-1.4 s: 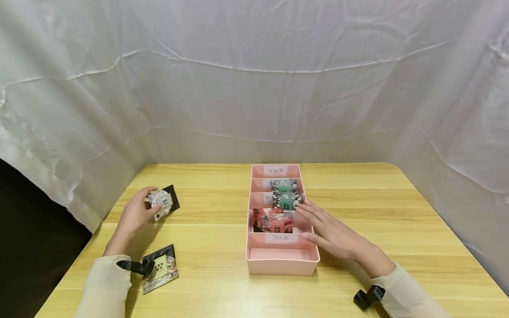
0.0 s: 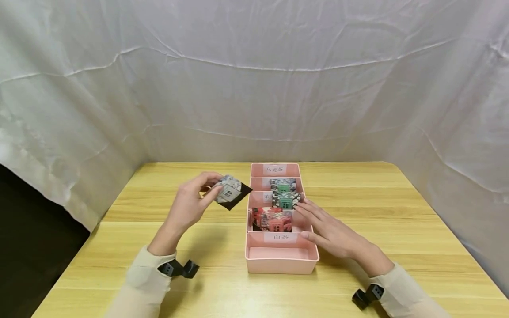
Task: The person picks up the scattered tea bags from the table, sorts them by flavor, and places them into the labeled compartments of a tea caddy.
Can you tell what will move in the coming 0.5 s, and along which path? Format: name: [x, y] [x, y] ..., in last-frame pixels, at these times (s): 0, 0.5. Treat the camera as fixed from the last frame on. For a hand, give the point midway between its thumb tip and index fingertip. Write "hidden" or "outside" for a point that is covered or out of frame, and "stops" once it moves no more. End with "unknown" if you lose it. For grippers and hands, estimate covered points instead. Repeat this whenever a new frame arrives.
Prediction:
white and black tea bag: [231, 192] [251, 202]
left hand: [224, 184] [246, 192]

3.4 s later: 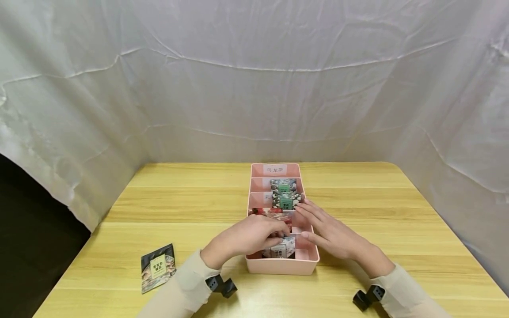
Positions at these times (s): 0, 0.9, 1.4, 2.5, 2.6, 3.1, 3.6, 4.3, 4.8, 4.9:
black tea bag with yellow label: [158, 268] [158, 268] [158, 268] [155, 268] [153, 268] [157, 263] [170, 253] [212, 215] [236, 201] [240, 200]
left hand: [286, 238] [254, 226] [225, 231] [181, 246] [176, 248] [172, 251] [183, 244] [218, 207] [239, 189] [242, 187]

